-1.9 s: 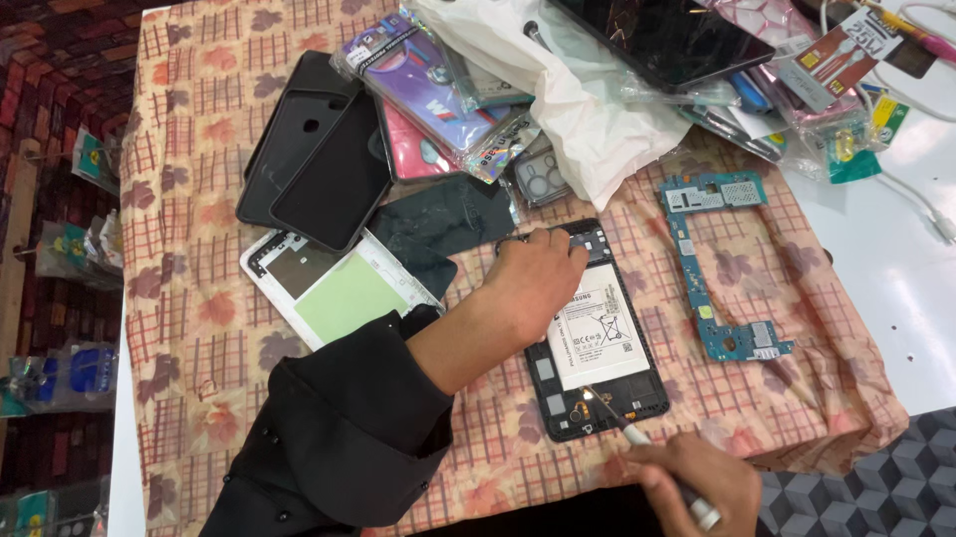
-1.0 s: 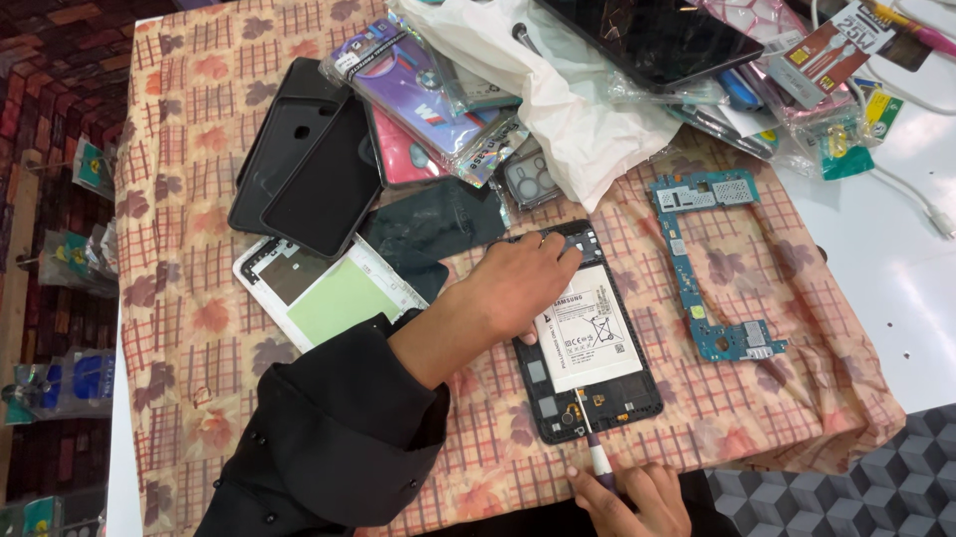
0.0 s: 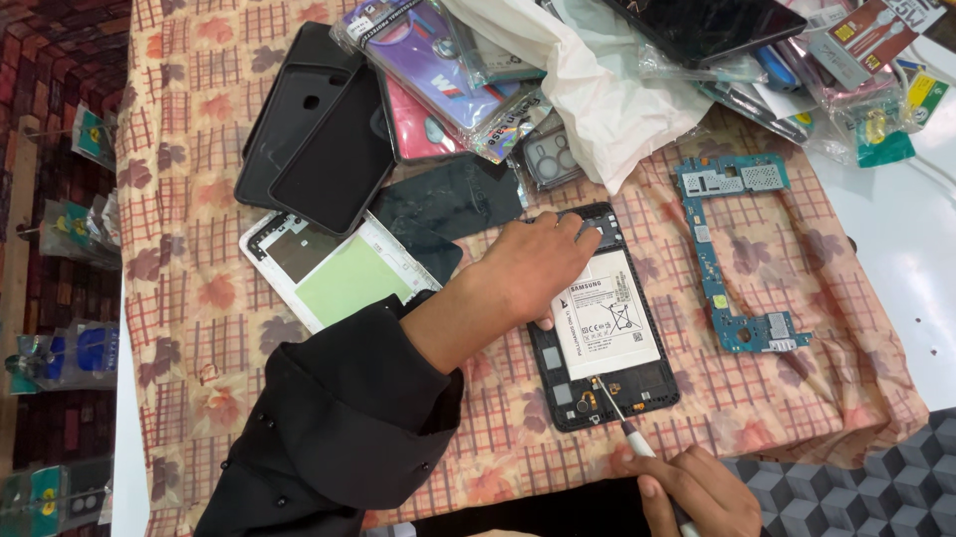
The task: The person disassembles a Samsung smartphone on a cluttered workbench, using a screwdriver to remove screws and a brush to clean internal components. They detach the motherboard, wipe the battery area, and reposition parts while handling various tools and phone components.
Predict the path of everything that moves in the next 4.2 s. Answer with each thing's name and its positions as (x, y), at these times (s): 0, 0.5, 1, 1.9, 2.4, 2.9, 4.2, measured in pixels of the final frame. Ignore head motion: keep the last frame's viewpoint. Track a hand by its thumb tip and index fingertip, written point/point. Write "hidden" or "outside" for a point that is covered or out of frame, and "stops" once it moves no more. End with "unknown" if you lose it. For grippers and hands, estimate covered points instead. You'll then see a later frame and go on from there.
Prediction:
white and purple screwdriver: (639, 446) (628, 447) (695, 474) (719, 409) (741, 391) (786, 293) (578, 431)
blue C-shaped motherboard: (708, 260) (708, 260) (708, 260) (708, 260) (708, 260) (704, 257) (499, 395)
left hand: (540, 323)/(580, 243) (539, 325)/(576, 245) (596, 399)/(629, 257) (567, 348)/(615, 280) (544, 261)/(555, 251) (483, 241)/(486, 151) (461, 223)/(452, 121)
right hand: (650, 468)/(640, 453) (616, 466)/(619, 455) (691, 498)/(690, 485) (719, 445)/(725, 412) (718, 416)/(734, 403) (738, 363)/(774, 332) (580, 511)/(608, 479)

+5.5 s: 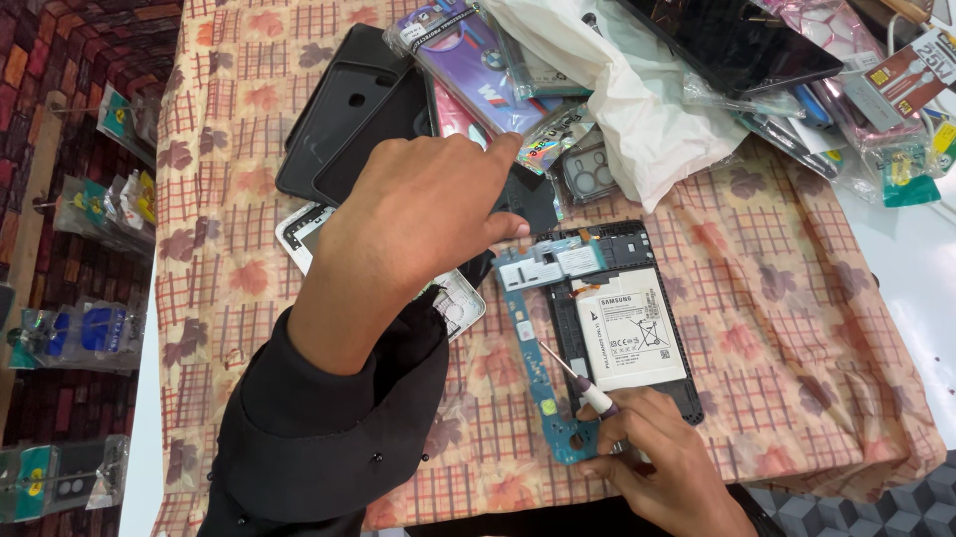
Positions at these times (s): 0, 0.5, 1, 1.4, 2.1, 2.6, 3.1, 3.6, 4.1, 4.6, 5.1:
white and purple screwdriver: (596, 398) (624, 384) (623, 382) (622, 383) (631, 387) (611, 385) (634, 384) (617, 389) (614, 393) (625, 395) (697, 369)
blue C-shaped motherboard: (532, 354) (558, 339) (556, 336) (557, 337) (562, 344) (553, 337) (574, 337) stops
left hand: (517, 229)/(503, 137) (521, 234)/(508, 143) (543, 249)/(541, 237) (547, 235)/(550, 211) (558, 254)/(563, 211) (603, 253)/(588, 231) (595, 224)/(576, 221) (596, 232)/(591, 223) (591, 236)/(586, 225) (589, 244)/(588, 232) (589, 214)/(596, 215)
right hand: (584, 471)/(609, 448) (606, 452)/(629, 428) (605, 446)/(631, 427) (602, 449)/(630, 431) (606, 464)/(640, 439) (580, 454)/(617, 436) (607, 455)/(644, 435) (593, 456)/(616, 434) (594, 455)/(612, 434) (599, 454)/(620, 433) (662, 432)/(679, 413)

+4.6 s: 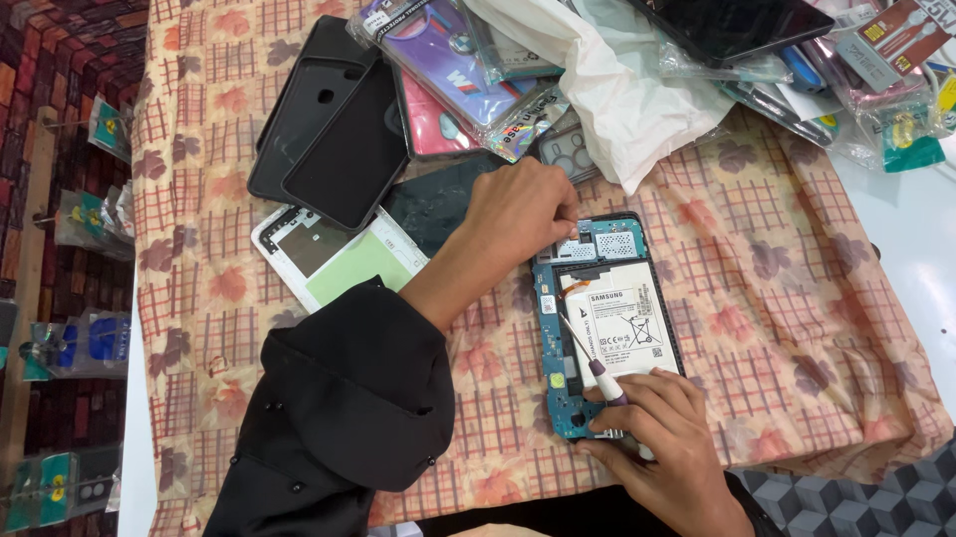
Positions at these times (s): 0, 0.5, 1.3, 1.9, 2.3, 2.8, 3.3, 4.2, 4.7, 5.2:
white and purple screwdriver: (608, 385) (680, 356) (575, 251) (574, 253) (559, 270) (562, 264) (566, 247) (567, 242) (577, 232) (587, 255)
left hand: (567, 231)/(566, 218) (568, 199)/(575, 200) (531, 293)/(567, 234) (528, 303)/(561, 240) (524, 302)/(563, 239) (525, 302)/(564, 239) (524, 305)/(544, 260) (528, 307)/(551, 250) (530, 302)/(559, 241) (530, 300)/(562, 244)
right hand: (584, 447)/(602, 424) (646, 422)/(662, 402) (583, 299)/(581, 287) (586, 291)/(581, 286) (591, 300)/(575, 297) (587, 296)/(569, 293) (566, 300)/(568, 285) (569, 296)/(570, 280) (566, 292)/(578, 271) (577, 302)/(580, 291)

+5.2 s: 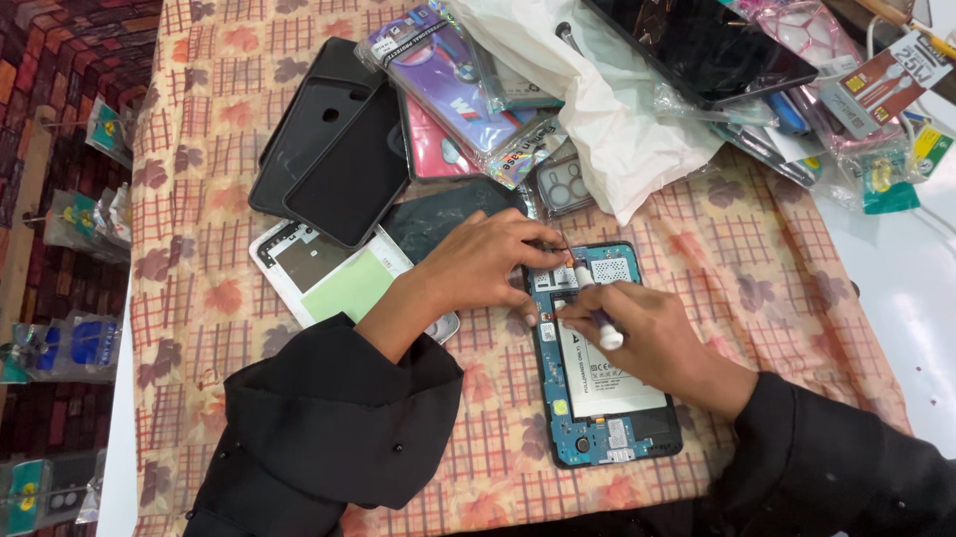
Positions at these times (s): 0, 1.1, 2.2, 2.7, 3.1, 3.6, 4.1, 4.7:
white and purple screwdriver: (584, 279) (678, 388) (695, 438) (675, 416) (675, 410) (680, 416) stops
left hand: (528, 319)/(560, 268) (582, 374)/(610, 303) (587, 417)/(607, 421) (594, 414)/(609, 416) (600, 418)/(600, 398) (598, 417)/(607, 387) (589, 416)/(603, 371) (601, 425)/(607, 373)
right hand: (573, 323)/(576, 312) (649, 478)/(679, 425) (655, 451)/(698, 464) (636, 453)/(675, 449) (639, 446)/(669, 444) (638, 442)/(666, 447) stops

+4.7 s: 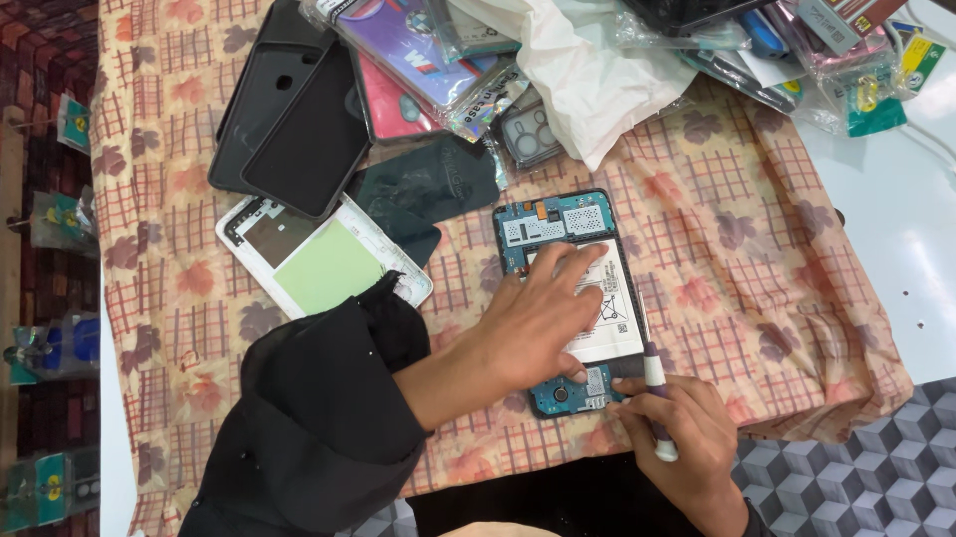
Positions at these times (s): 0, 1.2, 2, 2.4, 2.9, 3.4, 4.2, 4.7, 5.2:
white and purple screwdriver: (653, 370) (686, 400) (554, 233) (564, 175) (532, 194) (541, 179) (563, 166) (560, 173) (562, 177)
left hand: (577, 382)/(579, 329) (566, 376)/(571, 319) (561, 424)/(558, 359) (562, 424)/(558, 359) (558, 429)/(556, 363) (554, 435)/(552, 363) (558, 432)/(545, 364) (561, 422)/(545, 379) (544, 412)/(548, 414)
right hand: (615, 401)/(637, 401) (649, 429)/(660, 420) (566, 276)/(551, 265) (571, 219)/(563, 205) (561, 225)/(548, 209) (550, 227)/(543, 206) (562, 225)/(566, 195) (565, 241)/(564, 203) (565, 237)/(568, 205)

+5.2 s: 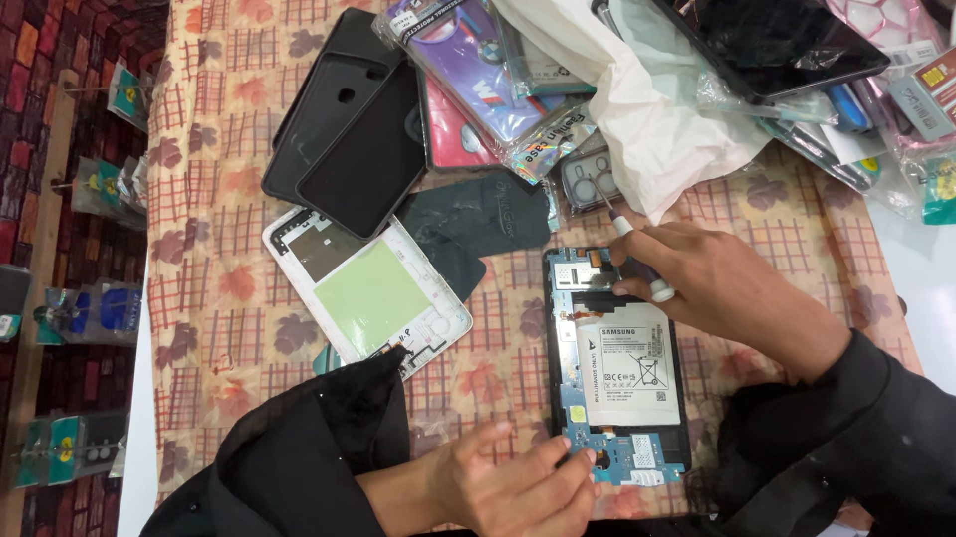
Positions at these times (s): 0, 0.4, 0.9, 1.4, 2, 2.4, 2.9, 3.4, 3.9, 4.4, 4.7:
white and purple screwdriver: (623, 228) (597, 421) (720, 400) (816, 384) (817, 357) (801, 411) (682, 378) (641, 425) (675, 358) (676, 387) (653, 399)
blue C-shaped motherboard: (569, 364) (560, 356) (768, 363) (763, 305) stops
left hand: (577, 485)/(580, 487) (586, 488)/(558, 443) (582, 474)/(580, 453) (594, 510)/(602, 444) (584, 498)/(598, 446) (579, 463)/(584, 407) (576, 460)/(568, 362) (575, 459)/(568, 362) (574, 455)/(568, 356) (573, 452)/(569, 359) (572, 453)/(560, 352)
right hand: (618, 293)/(626, 259) (623, 521)/(616, 461) (867, 461)/(871, 443) (769, 418)/(797, 397) (741, 409)/(788, 380) (741, 436)/(777, 422) (646, 445)/(667, 406) (628, 507)/(631, 457) (643, 442)/(653, 376) (630, 399)/(643, 308) (615, 425)/(620, 324)

